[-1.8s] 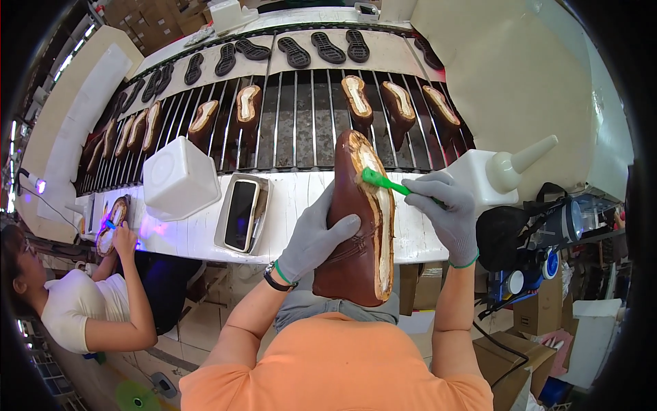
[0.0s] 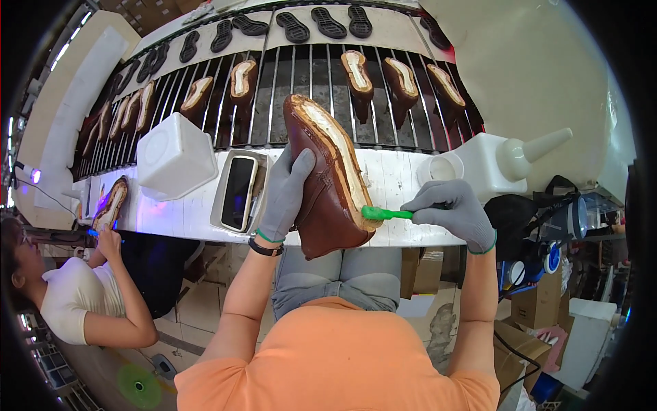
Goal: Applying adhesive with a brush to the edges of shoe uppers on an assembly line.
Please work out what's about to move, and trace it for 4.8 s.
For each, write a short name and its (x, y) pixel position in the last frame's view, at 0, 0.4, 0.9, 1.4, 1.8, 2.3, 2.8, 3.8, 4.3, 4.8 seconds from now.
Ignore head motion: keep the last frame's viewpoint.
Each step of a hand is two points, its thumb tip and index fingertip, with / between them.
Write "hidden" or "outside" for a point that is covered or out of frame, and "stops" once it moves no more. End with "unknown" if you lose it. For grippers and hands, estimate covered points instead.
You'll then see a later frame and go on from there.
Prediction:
brown leather ankle boot: (328, 180) (334, 186) (325, 184) (338, 212) (342, 238) (350, 250) (355, 252) (296, 152) (313, 158) (322, 159)
green adhesive brush: (392, 214) (371, 161) (379, 208) (384, 210) (380, 210) (386, 208) (393, 205) (392, 104) (377, 168) (371, 205)
left hand: (310, 150)/(316, 139) (315, 153)/(321, 143) (310, 149)/(323, 145) (334, 163)/(353, 178) (392, 236)/(387, 218) (389, 273)/(397, 245) (392, 281)/(406, 243) (314, 171)/(276, 190) (305, 195)/(299, 203) (315, 178)/(302, 181)
right hand: (412, 214)/(407, 207) (392, 174)/(389, 165) (400, 211)/(394, 201) (402, 211)/(394, 200) (400, 212)/(388, 196) (399, 208)/(386, 191) (408, 205)/(394, 191) (413, 138)/(413, 115) (409, 174)/(407, 151) (409, 206)/(401, 181)

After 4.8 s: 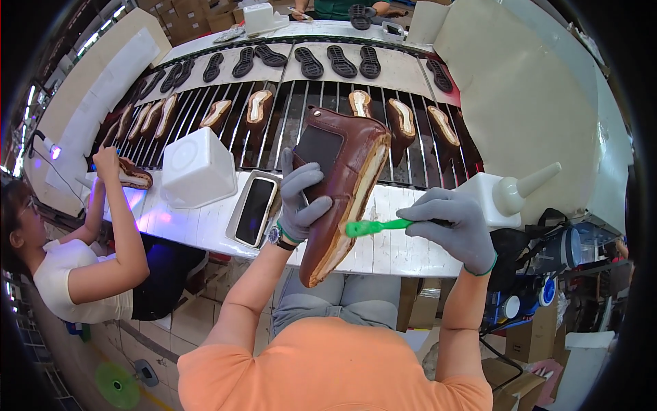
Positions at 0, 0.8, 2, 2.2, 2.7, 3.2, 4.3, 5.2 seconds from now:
brown leather ankle boot: (344, 185) (357, 218) (354, 227) (358, 236) (359, 266) (361, 278) (341, 212) (285, 112)
green adhesive brush: (383, 225) (391, 189) (398, 217) (406, 230) (402, 242) (407, 251) (403, 238) (406, 230)
left hand: (335, 201)/(327, 200) (335, 182)/(351, 184) (340, 185)/(355, 193) (348, 191)/(363, 201) (382, 252)/(387, 234) (403, 286)/(413, 275) (348, 233)/(321, 188) (292, 128)/(291, 119)
right hand: (414, 227)/(408, 206) (409, 195)/(408, 192) (417, 220)/(413, 212) (422, 227)/(416, 218) (419, 235)/(411, 227) (422, 245)/(412, 232) (404, 245)/(390, 247) (409, 238)/(394, 239)

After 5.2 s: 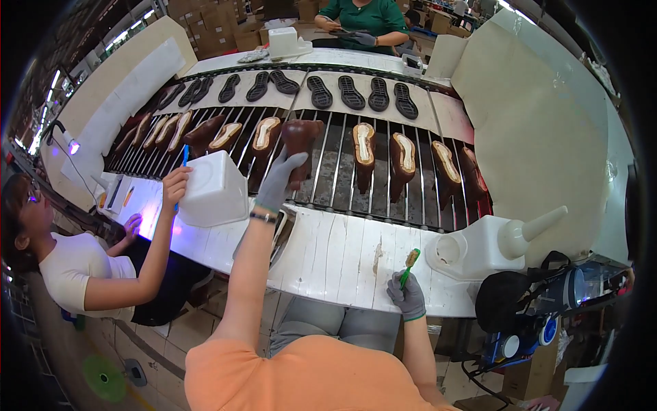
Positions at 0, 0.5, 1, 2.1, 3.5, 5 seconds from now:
green adhesive brush: (408, 269) (402, 269) (392, 250) (385, 254) hidden (392, 253)
left hand: (304, 161)/(303, 151) (278, 118)/(318, 101) unknown
right hand: (410, 277)/(395, 277) (402, 276)/(388, 277) (392, 270)/(379, 270) (389, 265)/(375, 266) (386, 261)/(375, 261) (395, 264)/(380, 263)

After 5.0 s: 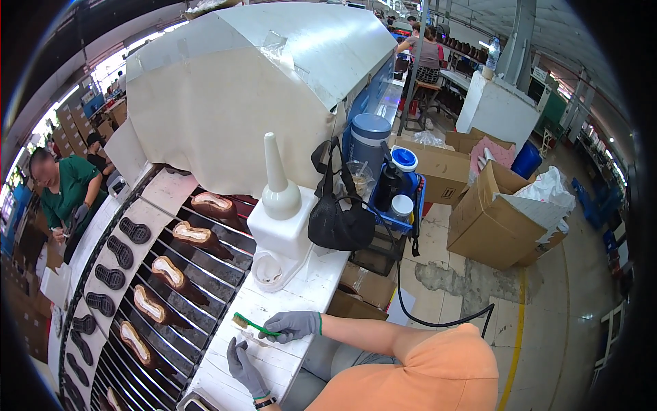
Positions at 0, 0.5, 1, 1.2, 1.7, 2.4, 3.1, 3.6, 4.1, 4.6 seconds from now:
green adhesive brush: (255, 326) (256, 325) (256, 326) (256, 325) (256, 325) (255, 324) (265, 304) (263, 295) (260, 304) (257, 312)
right hand: (265, 328)/(261, 339) (266, 328)/(262, 338) (267, 328)/(262, 338) (266, 327)/(262, 338) (266, 327)/(261, 338) (266, 327)/(261, 336) (279, 310)/(273, 319) (273, 306)/(276, 312) (244, 314)/(245, 325) (256, 323)/(243, 321)

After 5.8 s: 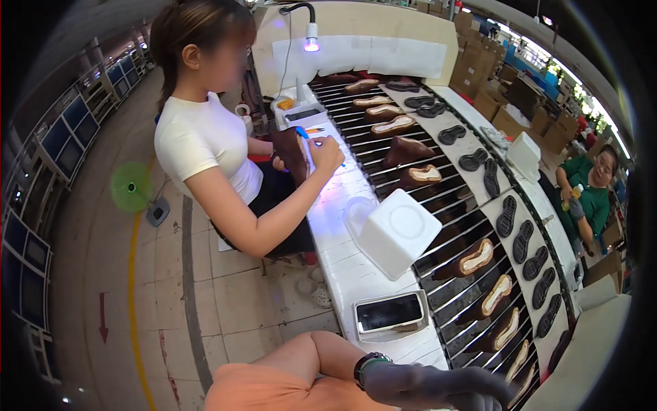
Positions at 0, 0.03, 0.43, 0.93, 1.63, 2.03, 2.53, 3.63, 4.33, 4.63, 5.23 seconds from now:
green adhesive brush: hidden hidden (437, 408) (439, 405) (504, 352) (503, 331) (500, 337) outside outside outside outside
brown leather ankle boot: (502, 333) (502, 333) (502, 333) (502, 333) (502, 333) (501, 326) (504, 325) (439, 374) (379, 369) (385, 382) (389, 384)
left hand: (435, 382)/outside (444, 390)/outside (436, 409)/(434, 407) outside outside outside/(410, 404) (398, 409)/(409, 395) (436, 401)/(443, 369) (375, 386)/(390, 364) (382, 391)/(399, 368) (388, 395)/(402, 372)
right hand: (430, 392)/(433, 382) (430, 393)/(433, 383) (428, 397)/(429, 386) (423, 395)/(429, 385) (490, 350)/(497, 347) (486, 330)/(493, 340) (485, 335)/(500, 341) outside outside outside outside

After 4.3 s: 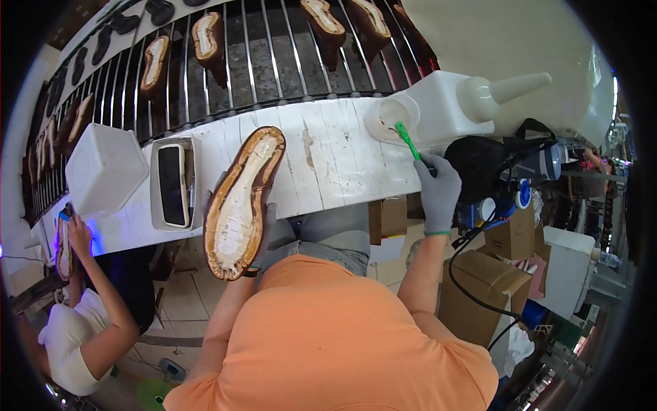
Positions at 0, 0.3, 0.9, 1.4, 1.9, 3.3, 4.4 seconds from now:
green adhesive brush: (409, 142) (402, 125) (405, 133) (365, 130) (291, 196) (306, 164) (304, 190)
brown leather ankle boot: (243, 203) (258, 201) (256, 200) (267, 201) (274, 201) stops
left hand: (271, 207)/(247, 184) (276, 203)/(249, 177) (274, 202)/(254, 175) (263, 200)/(261, 169) (265, 204)/(263, 174) (297, 202)/(253, 191) (300, 199)/(261, 176)
right hand: (419, 163)/(423, 154) (410, 141)/(416, 139) (411, 145)/(404, 145) (367, 162)/(356, 151) (311, 215)/(308, 197) (327, 174)/(326, 165) (321, 207)/(317, 195)

